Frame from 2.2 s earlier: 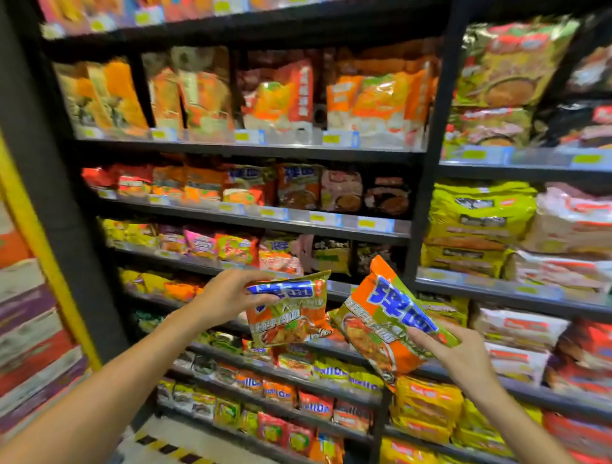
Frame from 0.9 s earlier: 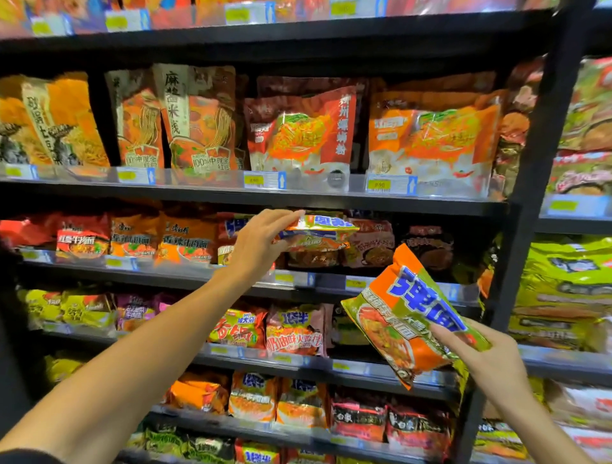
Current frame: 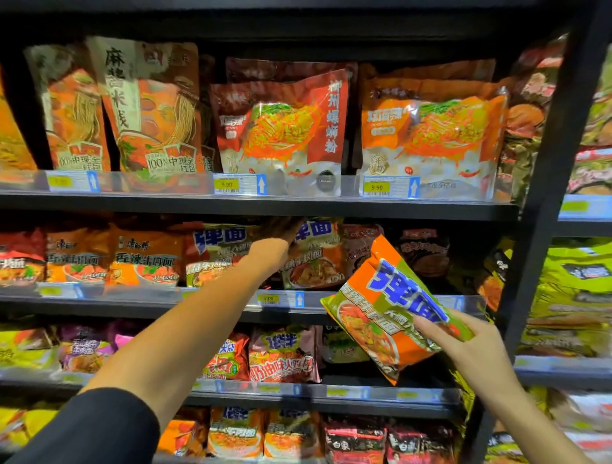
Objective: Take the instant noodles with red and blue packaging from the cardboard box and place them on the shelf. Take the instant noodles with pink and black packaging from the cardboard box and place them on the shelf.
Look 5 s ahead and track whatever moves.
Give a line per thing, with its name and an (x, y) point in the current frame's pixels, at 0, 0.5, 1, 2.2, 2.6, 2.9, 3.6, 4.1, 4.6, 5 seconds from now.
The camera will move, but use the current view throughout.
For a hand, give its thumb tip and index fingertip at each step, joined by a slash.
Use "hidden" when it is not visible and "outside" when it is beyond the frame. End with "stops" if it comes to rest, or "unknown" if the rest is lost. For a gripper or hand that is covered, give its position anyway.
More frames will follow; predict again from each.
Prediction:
orange-red and blue noodle packet: (314, 254) (291, 246) hidden hidden hidden hidden hidden hidden hidden hidden
orange-red and blue noodle packet: (392, 308) (344, 263) (315, 252) (287, 259) (287, 259) (287, 259) hidden hidden hidden hidden
left hand: (295, 248)/(292, 223) (266, 307)/(270, 274) (249, 368)/(260, 326) (266, 411)/(279, 367) (299, 429)/(312, 385) outside outside outside outside outside
right hand: (419, 323)/(416, 318) (368, 254)/(369, 251) (325, 225)/(337, 235) (302, 282)/(335, 267) (369, 402)/(378, 353) outside unknown

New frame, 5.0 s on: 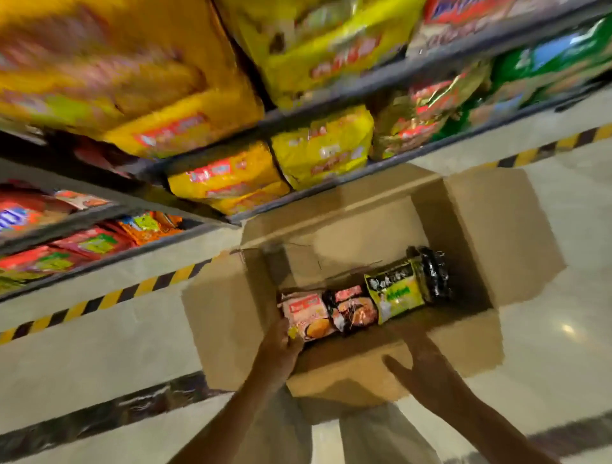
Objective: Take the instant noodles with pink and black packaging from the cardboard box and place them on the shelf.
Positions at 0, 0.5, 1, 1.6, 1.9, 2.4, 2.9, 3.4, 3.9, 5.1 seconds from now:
pink noodle packet: (308, 316) (310, 317) (315, 323) (297, 307) (295, 293) (296, 297) (273, 290) (42, 360) hidden hidden
black noodle packet: (351, 307) (351, 307) (351, 307) (344, 309) (347, 310) (351, 311) (344, 304) (344, 324) hidden hidden
left hand: (306, 337)/(298, 319) (312, 318)/(287, 312) (312, 333)/(298, 325) (293, 317)/(286, 307) (291, 304)/(285, 296) (290, 309)/(284, 297) (270, 302)/(260, 290) outside/(0, 362) unknown
right hand: (386, 361)/(392, 329) (365, 334)/(365, 313) (362, 333)/(359, 309) (352, 313)/(343, 284) (352, 302)/(338, 275) (366, 307)/(357, 294) (353, 309)/(351, 290) (385, 394)/(407, 347) unknown

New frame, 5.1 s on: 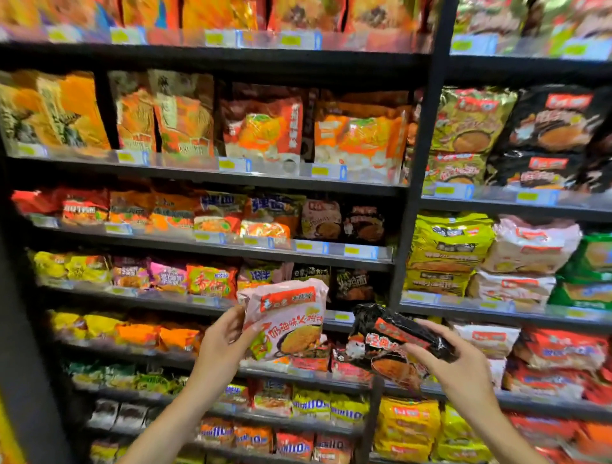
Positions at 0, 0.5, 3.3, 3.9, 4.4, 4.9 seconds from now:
pink noodle packet: (285, 320) (272, 275) (319, 221) (319, 221) (319, 221) hidden
black noodle packet: (394, 346) (347, 313) (355, 225) (360, 227) (360, 227) hidden
left hand: (260, 326)/(258, 304) (248, 274)/(249, 257) (314, 277)/(325, 261) (329, 319)/(339, 308) (372, 411)/(384, 401) outside
right hand: (408, 352)/(414, 328) (352, 313)/(363, 291) (349, 235)/(361, 225) (367, 323)/(375, 306) outside/(449, 448) outside

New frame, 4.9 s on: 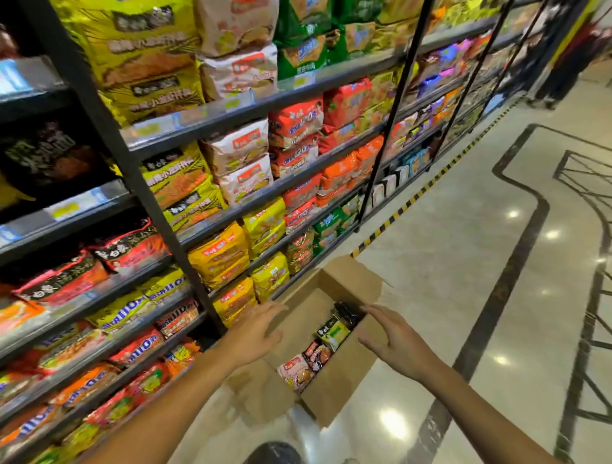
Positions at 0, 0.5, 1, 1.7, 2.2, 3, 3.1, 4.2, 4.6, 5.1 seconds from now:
pink noodle packet: (295, 372) (295, 372) (295, 372) (296, 365) (299, 371) (289, 351) (288, 351) (259, 308) (232, 262) (213, 242)
black noodle packet: (317, 355) (317, 355) (317, 355) (317, 355) (317, 355) (315, 355) (315, 358) (299, 310) (291, 255) (292, 205)
left hand: (285, 328)/(288, 305) (288, 332)/(286, 320) (288, 338)/(281, 333) (293, 364)/(282, 364) (294, 371)/(285, 371) (289, 353)/(283, 349) (288, 353)/(283, 349) (259, 312)/(254, 309) (229, 271)/(222, 268) (203, 255)/(191, 264)
right hand: (361, 334)/(362, 306) (348, 318)/(345, 300) (335, 320)/(331, 309) (328, 349)/(319, 344) (324, 351)/(317, 344) (317, 353)/(303, 343) (316, 351)/(305, 342) (301, 303)/(299, 300) (298, 247)/(295, 243) (305, 203)/(298, 188)

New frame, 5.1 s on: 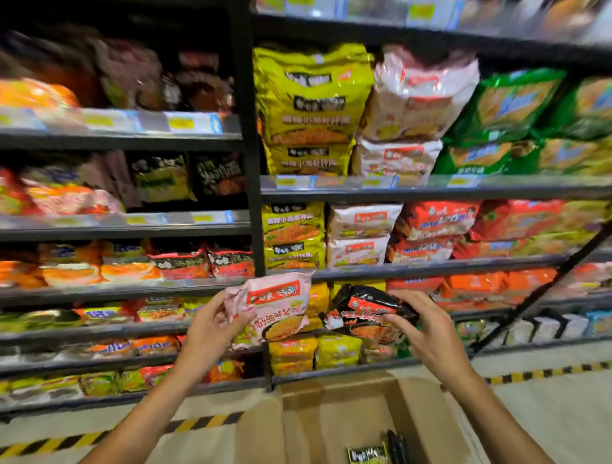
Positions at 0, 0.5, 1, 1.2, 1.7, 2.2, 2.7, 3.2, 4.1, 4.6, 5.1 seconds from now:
pink noodle packet: (271, 308) (147, 294) (20, 204) outside (30, 54) (103, 68) (132, 80) (117, 92) (117, 92) (117, 92) hidden
black noodle packet: (371, 313) (304, 289) (193, 228) (173, 218) (178, 175) (178, 153) (185, 104) (197, 80) (213, 101) stops
left hand: (254, 316)/(241, 317) (94, 317)/(94, 287) outside outside outside (52, 55)/(43, 20) (93, 63)/(79, 73) (85, 125)/(95, 102) (108, 154)/(120, 129) (175, 270)/(193, 253) (291, 394)/(299, 374)
right hand: (387, 320)/(388, 298) (324, 304)/(324, 267) (181, 236)/(176, 196) (157, 219)/(150, 179) (159, 169)/(152, 128) (158, 142)/(151, 103) (151, 77)/(155, 44) (169, 35)/(189, 23) (167, 122)/(174, 89) (217, 292)/(242, 266) (371, 462)/(401, 426)

